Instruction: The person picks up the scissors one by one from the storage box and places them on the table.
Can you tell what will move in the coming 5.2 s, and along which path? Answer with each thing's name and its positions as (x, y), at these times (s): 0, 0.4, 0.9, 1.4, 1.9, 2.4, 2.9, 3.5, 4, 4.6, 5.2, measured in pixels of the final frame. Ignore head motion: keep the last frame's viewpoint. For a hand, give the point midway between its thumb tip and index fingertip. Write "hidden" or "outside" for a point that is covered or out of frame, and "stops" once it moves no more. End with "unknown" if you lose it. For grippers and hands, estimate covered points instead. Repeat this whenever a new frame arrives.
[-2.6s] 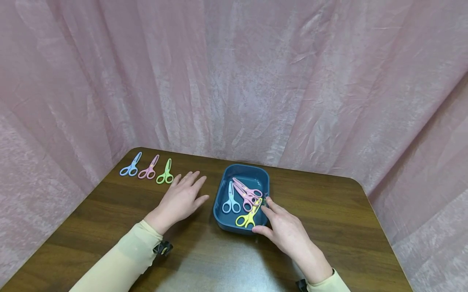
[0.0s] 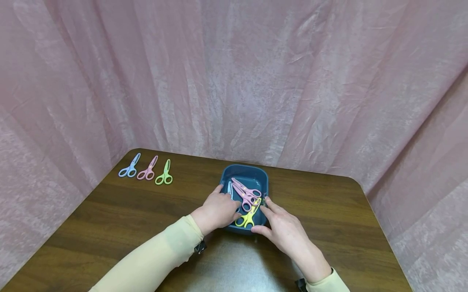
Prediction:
light blue scissors: (230, 195) (230, 191) (230, 192) (235, 195) (236, 195) (237, 195) (238, 195) (235, 193) (230, 191) (224, 187) (215, 187)
left hand: (239, 211) (238, 210) (238, 209) (239, 209) (240, 210) (239, 211) (239, 214) (236, 207) (230, 204) (223, 200) (215, 199)

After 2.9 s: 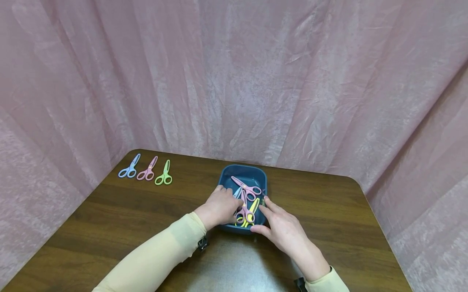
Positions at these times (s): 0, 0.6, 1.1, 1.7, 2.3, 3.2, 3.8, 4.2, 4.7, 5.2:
light blue scissors: (237, 195) (234, 193) (229, 191) (224, 187) (214, 187) (202, 186) (197, 190) (195, 195) stops
left hand: (238, 214) (235, 207) (230, 204) (223, 200) (214, 199) (202, 198) (196, 203) (195, 205) (194, 208) (193, 210)

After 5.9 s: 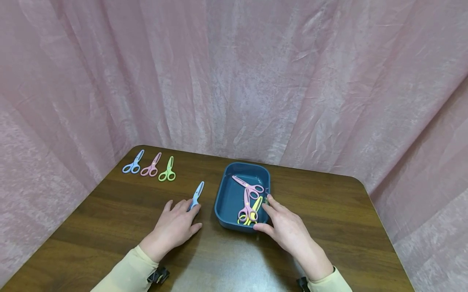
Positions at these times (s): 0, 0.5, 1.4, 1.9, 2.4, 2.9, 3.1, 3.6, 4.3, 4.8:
light blue scissors: (195, 198) (196, 196) (192, 181) (188, 176) (187, 173) stops
left hand: (198, 215) (199, 214) (197, 197) (195, 190) (194, 185) (187, 181) (183, 181) (181, 180) (178, 179) (182, 178)

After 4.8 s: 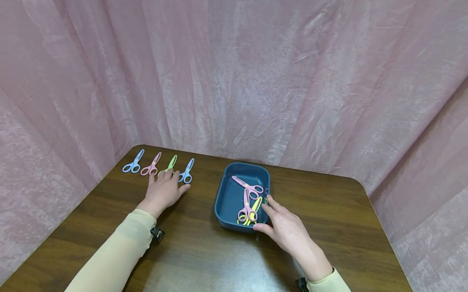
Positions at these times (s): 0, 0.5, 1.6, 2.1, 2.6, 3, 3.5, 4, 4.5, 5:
pink scissors: (246, 208) (246, 208) (246, 208) (246, 208) (246, 208) (246, 208) (247, 205) (247, 204) (244, 200) (243, 197)
left hand: (182, 178) (190, 177) (221, 188) (233, 195) (242, 202) (248, 205) (251, 211) (252, 215) (246, 214) (244, 212)

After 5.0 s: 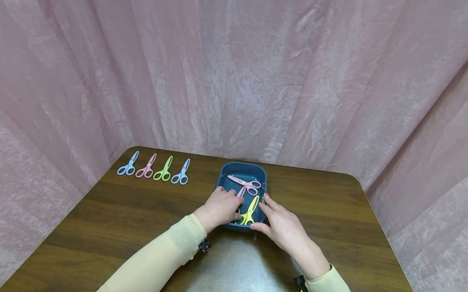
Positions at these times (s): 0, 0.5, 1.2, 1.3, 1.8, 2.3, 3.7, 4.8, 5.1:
pink scissors: (239, 197) (239, 197) (239, 198) (238, 198) (237, 197) (238, 197) (235, 194) (222, 188) (215, 187)
left hand: (240, 211) (238, 207) (235, 205) (235, 205) (237, 210) (236, 211) (234, 204) (221, 199) (214, 197)

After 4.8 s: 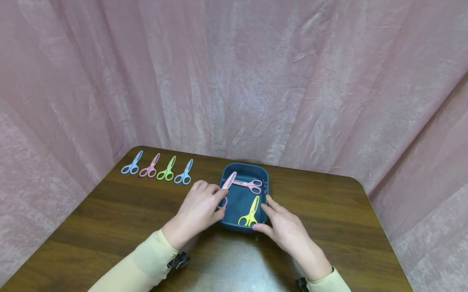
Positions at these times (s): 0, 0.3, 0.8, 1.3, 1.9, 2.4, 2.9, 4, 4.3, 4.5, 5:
pink scissors: (224, 188) (218, 187) (207, 187) (199, 189) (197, 198) (197, 201) (196, 202) (196, 202) (198, 201) (198, 198) (201, 189)
left hand: (224, 199) (217, 198) (205, 198) (198, 200) (196, 207) (195, 209) (196, 210) (198, 223) (200, 220) (201, 217) (203, 205)

